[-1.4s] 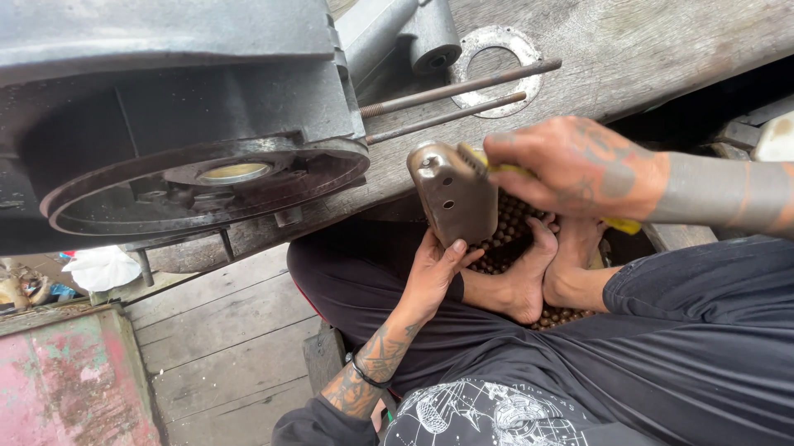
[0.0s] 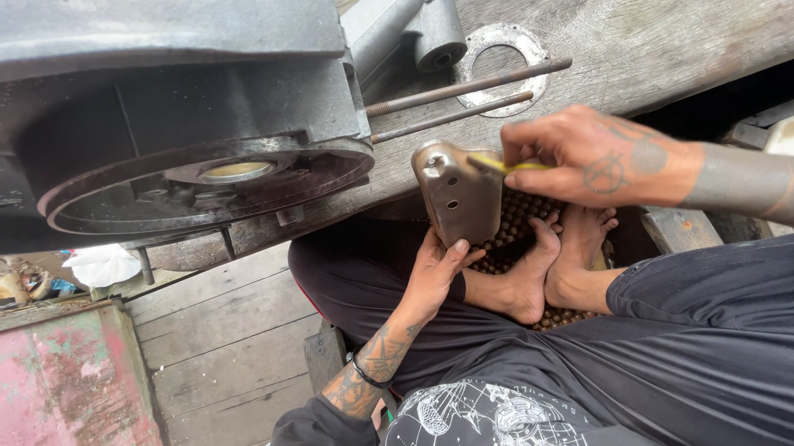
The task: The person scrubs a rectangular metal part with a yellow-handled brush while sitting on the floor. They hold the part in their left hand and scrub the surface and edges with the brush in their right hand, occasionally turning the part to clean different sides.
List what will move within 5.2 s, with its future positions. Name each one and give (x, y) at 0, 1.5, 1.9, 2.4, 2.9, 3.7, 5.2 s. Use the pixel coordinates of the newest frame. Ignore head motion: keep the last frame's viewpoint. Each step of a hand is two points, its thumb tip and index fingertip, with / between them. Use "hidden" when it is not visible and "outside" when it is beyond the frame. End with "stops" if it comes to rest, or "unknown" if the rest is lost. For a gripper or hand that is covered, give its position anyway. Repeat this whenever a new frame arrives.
yellow-handled wire brush: (558, 173) (533, 181) (545, 165) (556, 155) (563, 161) (571, 189) (562, 195)
right hand: (521, 183)/(521, 172) (485, 172)/(479, 169) (500, 162)/(499, 157) (515, 162)/(515, 155) (523, 171)/(527, 163) (515, 182)/(521, 174) (508, 178)/(518, 178)

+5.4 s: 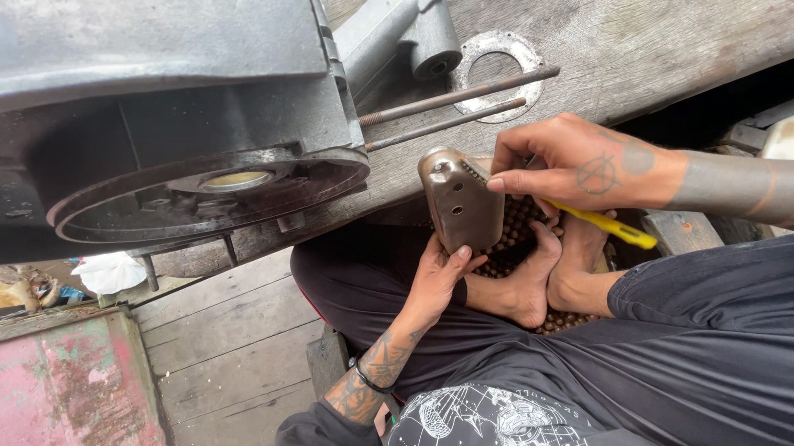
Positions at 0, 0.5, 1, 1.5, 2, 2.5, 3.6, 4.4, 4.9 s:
yellow-handled wire brush: (557, 203) (562, 206) (563, 209) (575, 206) (578, 206) (576, 200) (565, 192) (559, 194) (551, 190)
right hand: (503, 190)/(509, 189) (505, 192)/(513, 193) (505, 196)/(516, 200) (513, 196)/(522, 193) (519, 194)/(525, 191) (516, 194)/(523, 189) (508, 186)/(513, 179) (501, 182)/(509, 177) (495, 180)/(502, 171)

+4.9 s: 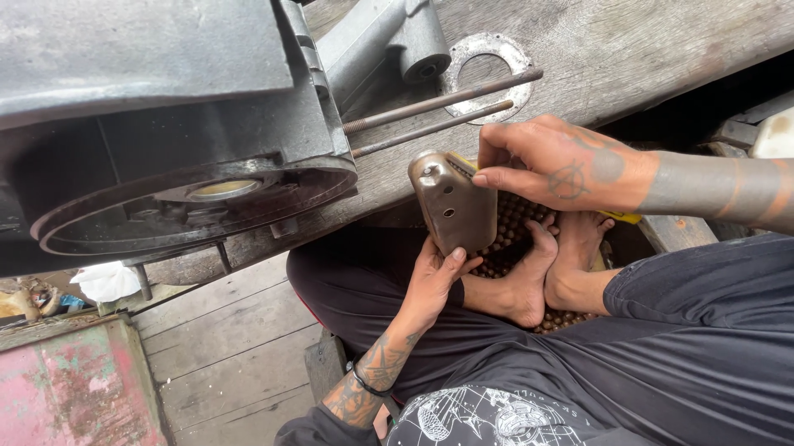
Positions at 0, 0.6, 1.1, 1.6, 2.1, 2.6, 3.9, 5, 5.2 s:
yellow-handled wire brush: (542, 191) (543, 190) (561, 201) (567, 204) (566, 195) (580, 140) (574, 155) (534, 189) (523, 197)
right hand: (486, 182)/(493, 173) (486, 183)/(493, 182) (496, 195)/(511, 191) (500, 200)/(514, 192) (512, 206)/(522, 194) (535, 168)/(534, 158) (525, 167)/(519, 155) (495, 183)/(494, 175) (485, 182)/(482, 179)

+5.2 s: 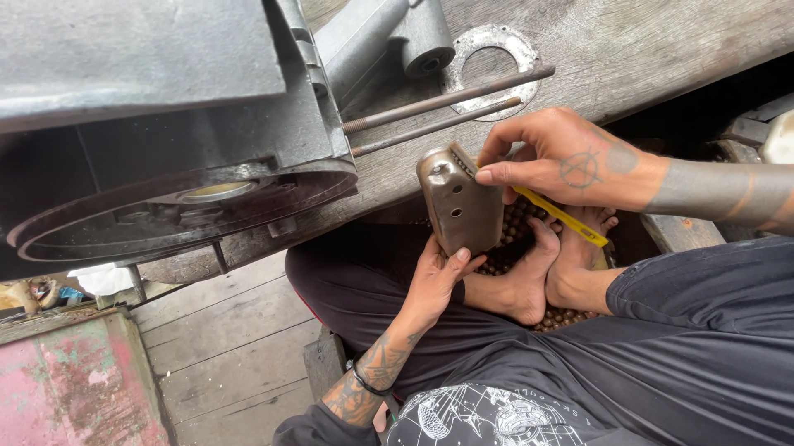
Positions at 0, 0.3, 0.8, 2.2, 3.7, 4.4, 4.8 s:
yellow-handled wire brush: (528, 196) (543, 193) (545, 205) (551, 202) (567, 198) (545, 192) (543, 193)
right hand: (490, 180)/(487, 176) (499, 183)/(502, 176) (497, 191)/(500, 188) (501, 190)/(504, 187) (511, 183)/(516, 179) (491, 182)/(492, 174) (493, 183)/(493, 180)

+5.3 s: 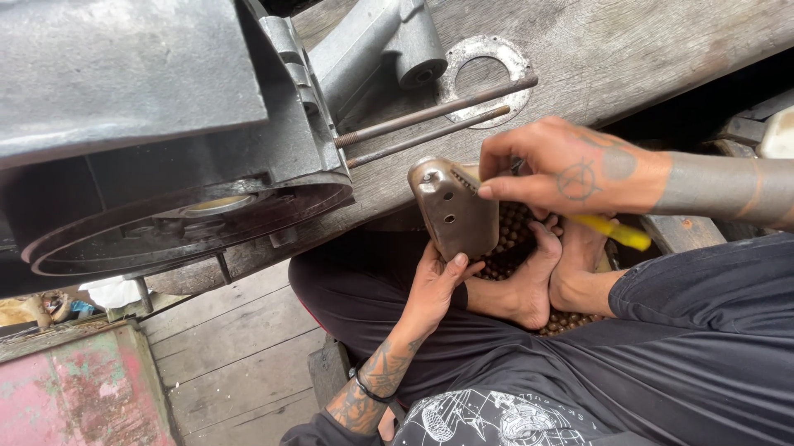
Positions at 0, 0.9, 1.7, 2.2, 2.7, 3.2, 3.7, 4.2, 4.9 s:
yellow-handled wire brush: (547, 208) (564, 195) (551, 198) (568, 202) (564, 189) (569, 206) (559, 201) (563, 199) (547, 201)
right hand: (492, 195)/(497, 190) (497, 190)/(504, 189) (492, 191)/(492, 188) (504, 196)/(513, 189) (508, 187)/(515, 180) (504, 192)/(515, 189) (503, 189)/(508, 182) (503, 191)/(510, 181) (488, 192)/(493, 184)

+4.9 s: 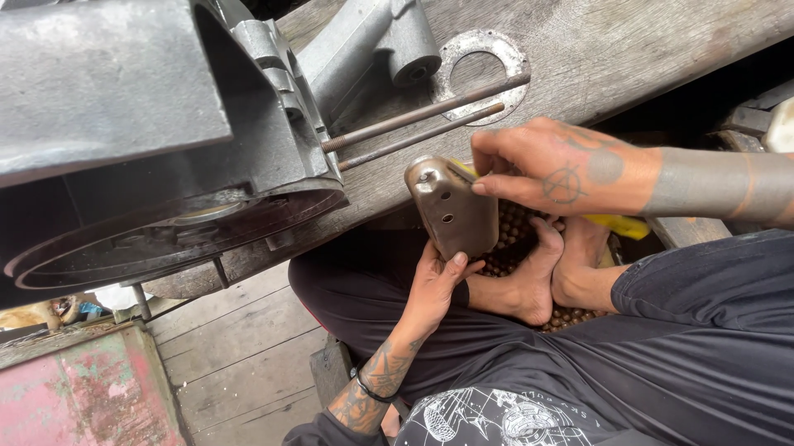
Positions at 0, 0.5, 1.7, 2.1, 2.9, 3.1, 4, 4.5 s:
yellow-handled wire brush: (546, 198) (531, 203) (547, 212) (556, 203) (564, 201) (563, 188) (565, 149) (555, 157)
right hand: (486, 190)/(492, 182) (474, 191)/(480, 190) (486, 203)/(497, 195) (491, 198)/(500, 190) (500, 197)/(511, 187) (502, 184)/(509, 177) (517, 168)/(523, 156) (503, 179)/(510, 167)

